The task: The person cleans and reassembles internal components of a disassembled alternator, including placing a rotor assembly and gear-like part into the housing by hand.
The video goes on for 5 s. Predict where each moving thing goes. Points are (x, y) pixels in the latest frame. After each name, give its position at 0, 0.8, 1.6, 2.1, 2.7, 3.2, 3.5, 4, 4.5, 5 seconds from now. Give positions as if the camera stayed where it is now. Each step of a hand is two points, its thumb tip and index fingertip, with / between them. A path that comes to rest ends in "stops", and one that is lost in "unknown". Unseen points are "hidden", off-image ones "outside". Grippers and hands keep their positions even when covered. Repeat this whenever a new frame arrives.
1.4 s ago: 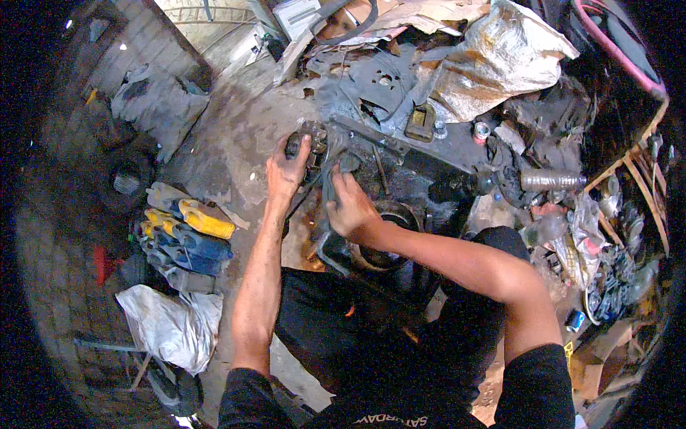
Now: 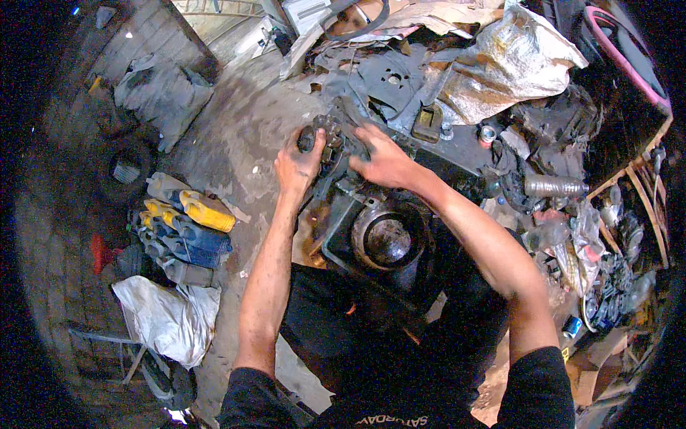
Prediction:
grey cleaning rag: (349, 137) (342, 132) (351, 187) (443, 154) hidden hidden hidden hidden hidden hidden
left hand: (321, 132)/(303, 131) (323, 133)/(304, 132) (325, 133)/(304, 134) (334, 146)/(300, 135) (331, 151)/(318, 124) (348, 177)/(351, 153) (359, 187)/(367, 168) (364, 215)/(370, 195) (339, 194)/(339, 185) (348, 202)/(354, 175)
right hand: (353, 158)/(354, 131) (342, 147)/(347, 111) (365, 199)/(358, 163) (441, 147)/(442, 134) (417, 195)/(421, 189) (389, 241)/(386, 235) (379, 240)/(383, 239) (378, 206)/(376, 205) (404, 181)/(391, 168) (405, 181)/(391, 171)

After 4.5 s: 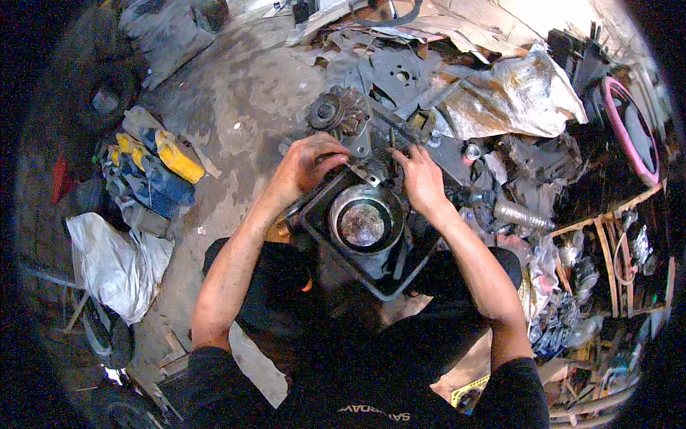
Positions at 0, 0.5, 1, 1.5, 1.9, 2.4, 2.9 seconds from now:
alternator rotor assembly with fan and pulley: (336, 114) (336, 114) (336, 114) (336, 114) (337, 118) (338, 128) (346, 130)
long metal bolt: (392, 143) (391, 148) (400, 121) (367, 91) (339, 93) (341, 94) (432, 101)
left hand: (345, 163)/(346, 155) (349, 174)/(362, 149) (339, 182)/(352, 155) (350, 185)/(363, 153) (347, 187)/(362, 156) (349, 192)/(368, 160) (352, 179)/(370, 154)
right hand: (399, 169)/(390, 154) (398, 170)/(387, 157) (406, 99)/(408, 87) (374, 79)/(364, 60) (345, 97)/(330, 81) (346, 100)/(337, 77) (433, 108)/(443, 101)

